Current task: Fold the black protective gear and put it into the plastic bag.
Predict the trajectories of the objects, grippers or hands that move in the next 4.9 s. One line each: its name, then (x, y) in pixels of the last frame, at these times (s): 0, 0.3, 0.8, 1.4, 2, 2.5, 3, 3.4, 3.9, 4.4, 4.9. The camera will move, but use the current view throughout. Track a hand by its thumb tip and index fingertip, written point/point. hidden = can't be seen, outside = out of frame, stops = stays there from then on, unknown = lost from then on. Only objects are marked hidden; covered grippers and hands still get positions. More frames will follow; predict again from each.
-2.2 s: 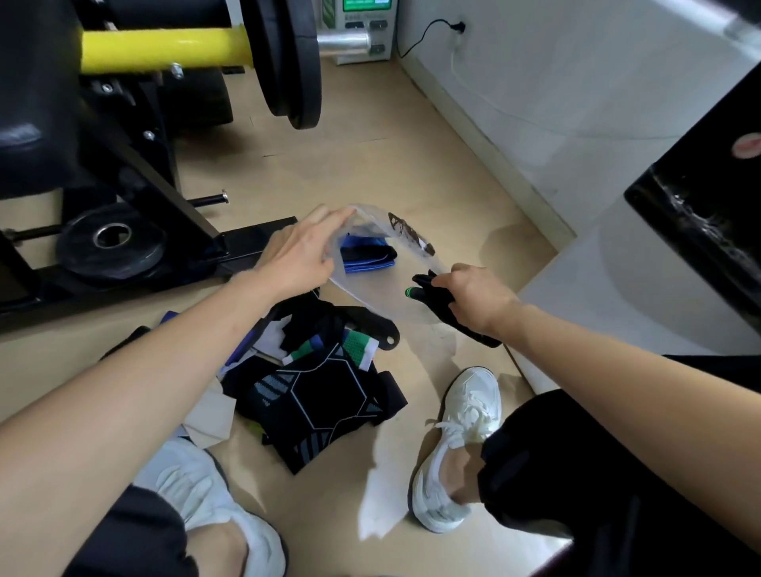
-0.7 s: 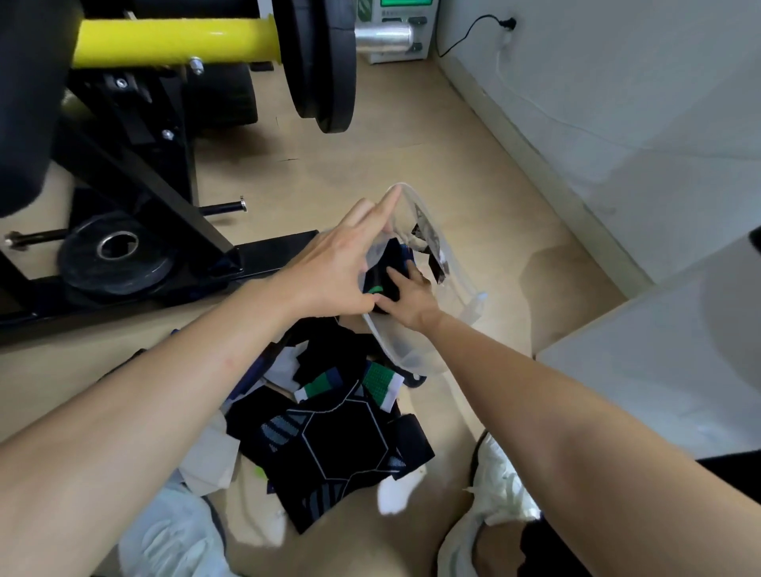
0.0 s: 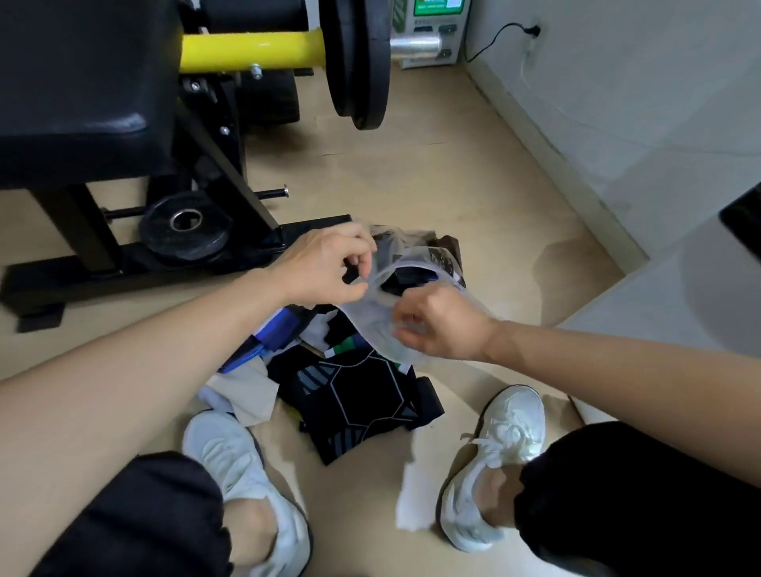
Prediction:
clear plastic bag: (402, 285) (465, 275) stops
black pad with green trim: (410, 277) (404, 255) stops
black knee pad with blue hexagon pattern: (363, 395) (363, 395) (363, 395) (357, 395) (325, 348) (333, 319) (349, 306) (369, 302) (368, 334) (348, 299) (372, 276)
left hand: (360, 288)/(361, 280) (305, 333)/(311, 327) (315, 387)/(325, 354) (322, 369)/(323, 354) (292, 302)/(292, 297) (276, 305)/(272, 308) (347, 271)/(342, 274) (374, 255)/(367, 257) (354, 320)/(352, 306) (333, 265)/(324, 262) (365, 293)/(346, 257)
right hand: (397, 330)/(402, 326) (353, 381)/(323, 341) (366, 344)/(356, 305) (376, 330)/(379, 305) (382, 357)/(383, 344) (386, 291)/(396, 291) (360, 296)/(355, 292) (385, 289)/(377, 276) (390, 306)/(381, 300) (372, 306)/(368, 266) (389, 284)/(394, 250)

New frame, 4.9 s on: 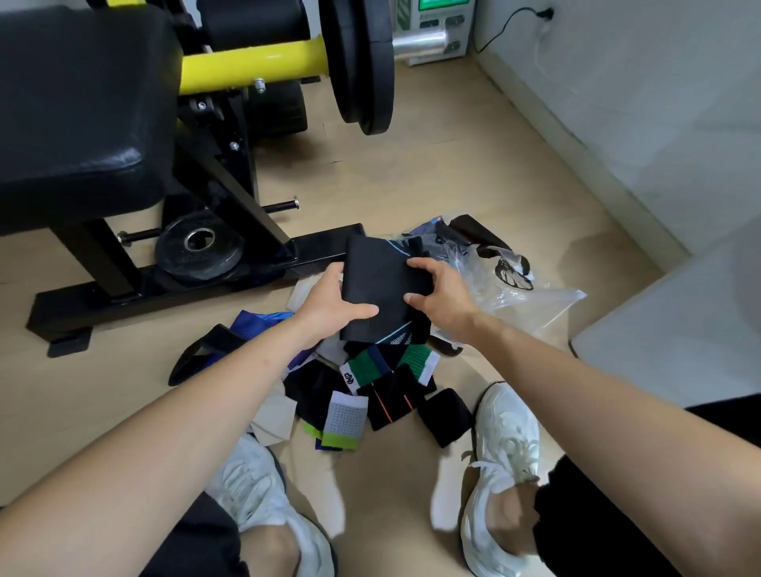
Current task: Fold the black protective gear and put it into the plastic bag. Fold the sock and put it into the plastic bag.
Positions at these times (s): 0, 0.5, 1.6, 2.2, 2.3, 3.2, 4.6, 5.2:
clear plastic bag: (497, 283) (497, 283) (497, 283) (490, 273) (492, 269) (460, 253) (453, 247) (456, 265)
black pad with green trim: (421, 260) (421, 260) (421, 260) hidden hidden (442, 262) hidden hidden
black knee pad with blue hexagon pattern: (384, 289) (383, 272) (569, 255) (582, 255) (577, 254) (497, 268) (442, 254) (445, 269)
left hand: (377, 309)/(356, 271) (373, 289)/(353, 239) (476, 340)/(502, 316) (452, 244)/(481, 236) (456, 232)/(481, 215) (414, 250)/(433, 187) (413, 268)/(414, 189) (348, 387)/(355, 368)
right hand: (402, 297)/(406, 261) (398, 298)/(404, 240) (577, 266)/(587, 218) (599, 262)/(602, 217) (596, 259)/(594, 217) (512, 263)/(510, 236) (439, 287)/(436, 265) (383, 394)/(380, 380)

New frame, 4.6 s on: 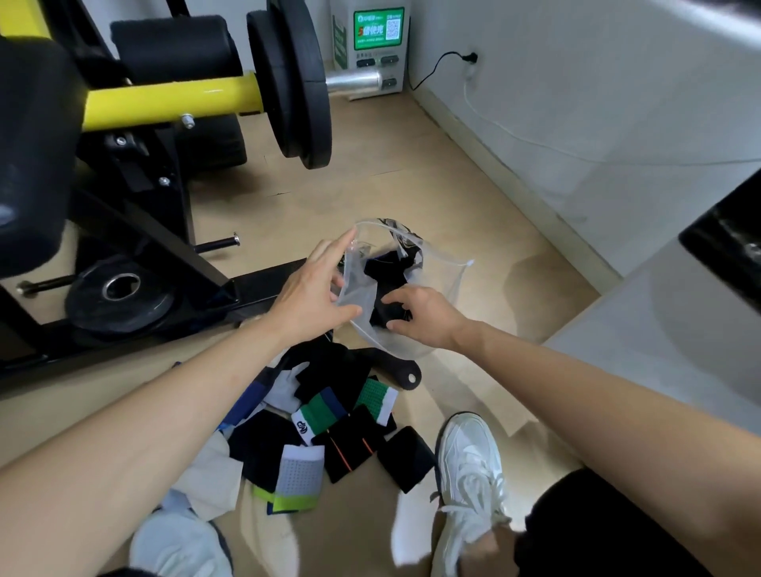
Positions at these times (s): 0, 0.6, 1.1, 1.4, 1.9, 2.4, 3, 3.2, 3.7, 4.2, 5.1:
clear plastic bag: (398, 285) (403, 306) (403, 306) (403, 306) (403, 306) (403, 306) (403, 306) (403, 306) (403, 306) (396, 295) (365, 286)
black knee pad with blue hexagon pattern: (390, 289) (393, 307) (393, 307) (393, 307) (393, 307) (393, 307) (393, 307) (393, 307) (393, 307) (393, 307) (360, 283)
gray sock with lime green cuff: (298, 477) (298, 477) (298, 477) (326, 452) (322, 394) (318, 397) (318, 397) (330, 399) (389, 377) (412, 331) (355, 291)
left hand: (360, 309)/(355, 228) (300, 441)/(307, 418) (298, 455)/(302, 456) (317, 418)/(318, 414) (322, 386)/(313, 379) (312, 390)/(309, 384) (312, 391)/(315, 391) (321, 408)/(323, 393) (382, 370)/(375, 346) (364, 341)/(360, 309) (318, 289)/(323, 236)
right hand: (389, 324)/(385, 300) (339, 445)/(335, 429) (329, 472)/(324, 431) (333, 438)/(331, 422) (335, 395)/(342, 387) (329, 375)/(320, 389) (327, 388)/(331, 383) (338, 393)/(346, 386) (401, 384)/(392, 358) (427, 329)/(405, 316) (355, 317)/(353, 293)

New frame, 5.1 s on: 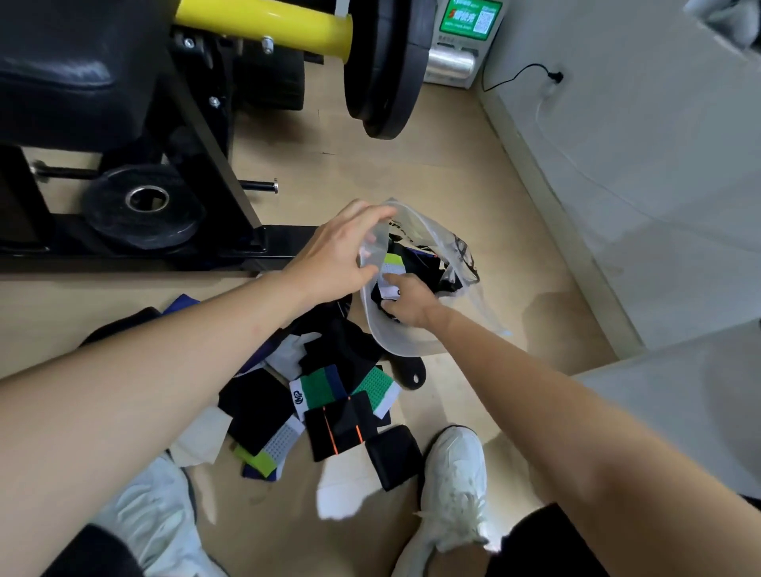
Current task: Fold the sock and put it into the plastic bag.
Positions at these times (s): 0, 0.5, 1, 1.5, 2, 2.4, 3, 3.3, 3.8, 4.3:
clear plastic bag: (422, 276) (412, 313) (396, 321) (408, 303) (411, 371) (411, 371) (411, 371) (411, 371) (411, 371) (419, 322)
black knee pad with blue hexagon pattern: (419, 271) (406, 312) (394, 327) (412, 318) hidden hidden hidden hidden hidden hidden
gray sock with lime green cuff: (391, 276) (383, 294) (379, 295) (383, 294) hidden hidden hidden hidden hidden (396, 292)
black band with orange stripes: (341, 426) (341, 426) (337, 458) (335, 377) (425, 329) (458, 309) (496, 337) (467, 349) (436, 374) (410, 364)
left hand: (371, 264)/(394, 211) (339, 312)/(354, 291) (304, 352)/(314, 333) (336, 312)/(337, 304) (411, 320)/(414, 300) (447, 303)/(448, 273) (483, 318)/(471, 255) (471, 287)/(458, 276) (420, 322)/(411, 319) (363, 300)/(387, 261)
right hand: (384, 302)/(385, 278) (324, 425)/(326, 415) (356, 434)/(339, 419) (357, 376)/(360, 367) (441, 330)/(446, 323) (480, 294)/(505, 281) (478, 352)/(489, 290) (456, 366)/(464, 308) (444, 395)/(425, 361) (408, 374)/(400, 342)

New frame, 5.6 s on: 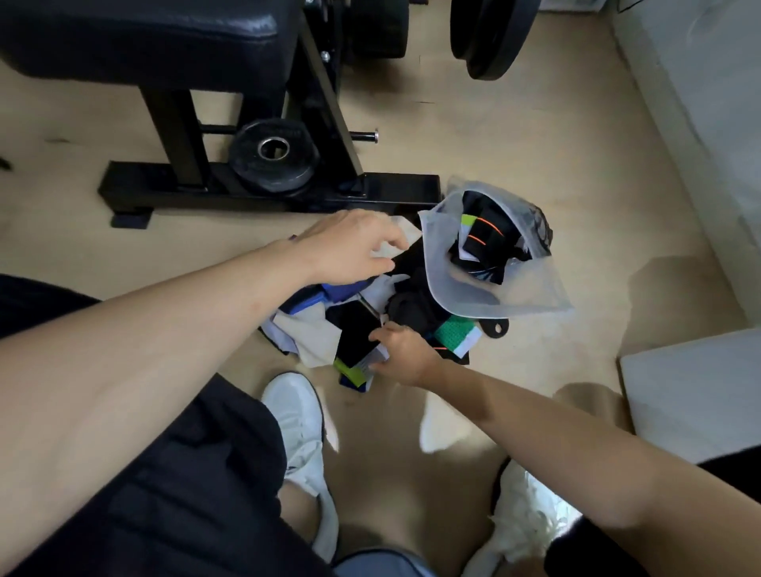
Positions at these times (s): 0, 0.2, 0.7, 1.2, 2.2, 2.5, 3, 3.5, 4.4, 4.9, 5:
plain black protective sleeve: (354, 328) (354, 328) (365, 295) (423, 246) (524, 217) (475, 232) (480, 276) (528, 263) (418, 255) (438, 256) (427, 241)
left hand: (390, 263)/(405, 248) (353, 291)/(365, 282) (349, 300)/(359, 261) (399, 254)/(403, 239) (503, 204)/(480, 178) (444, 192)/(447, 193) (470, 153)/(492, 181) (477, 295)/(485, 279) (473, 207)/(469, 211) (399, 143)/(409, 148) (363, 125)/(370, 142)
right hand: (373, 365)/(374, 339) (354, 374)/(362, 335) (363, 312)/(359, 301) (448, 221)/(448, 210) (564, 193)/(559, 194) (541, 206)/(541, 206) (510, 220)/(504, 206) (629, 158)/(615, 177) (521, 226)/(526, 177) (472, 287)/(472, 277) (490, 282)/(485, 270)

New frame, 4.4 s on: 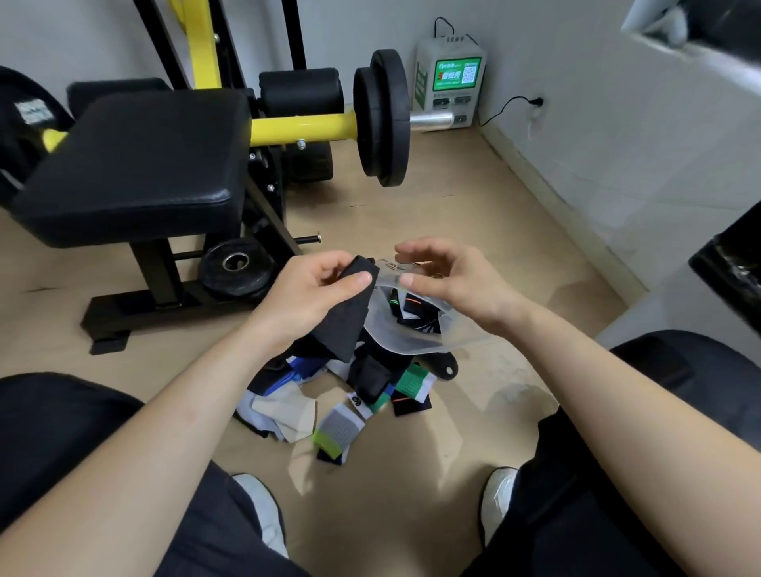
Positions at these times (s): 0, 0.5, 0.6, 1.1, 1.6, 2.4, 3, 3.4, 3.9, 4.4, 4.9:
clear plastic bag: (414, 315) (414, 315) (414, 315) (414, 315) (414, 315) (414, 315) (414, 315) (414, 315) (414, 315) (386, 306) (382, 295)
plain black protective sleeve: (342, 313) (359, 312) (352, 304) (370, 283) (380, 297) (381, 298) (383, 298) (400, 302) (388, 280) (419, 293) (407, 311)
left hand: (364, 275)/(366, 278) (312, 247)/(319, 249) (289, 241)/(296, 249) (311, 249)/(303, 267) (368, 270)/(383, 276) (359, 278)/(358, 266) (367, 296)/(363, 266) (379, 307)/(393, 294) (382, 290)/(384, 262) (368, 283)/(376, 273) (372, 305)/(380, 264)
right hand: (400, 281)/(397, 252) (386, 328)/(385, 321) (400, 323)/(396, 316) (427, 256)/(427, 258) (373, 284)/(370, 277) (405, 274)/(403, 245) (397, 309)/(389, 262) (403, 281)/(401, 268) (404, 282)/(410, 241) (439, 305)/(415, 276) (422, 324)/(400, 301)

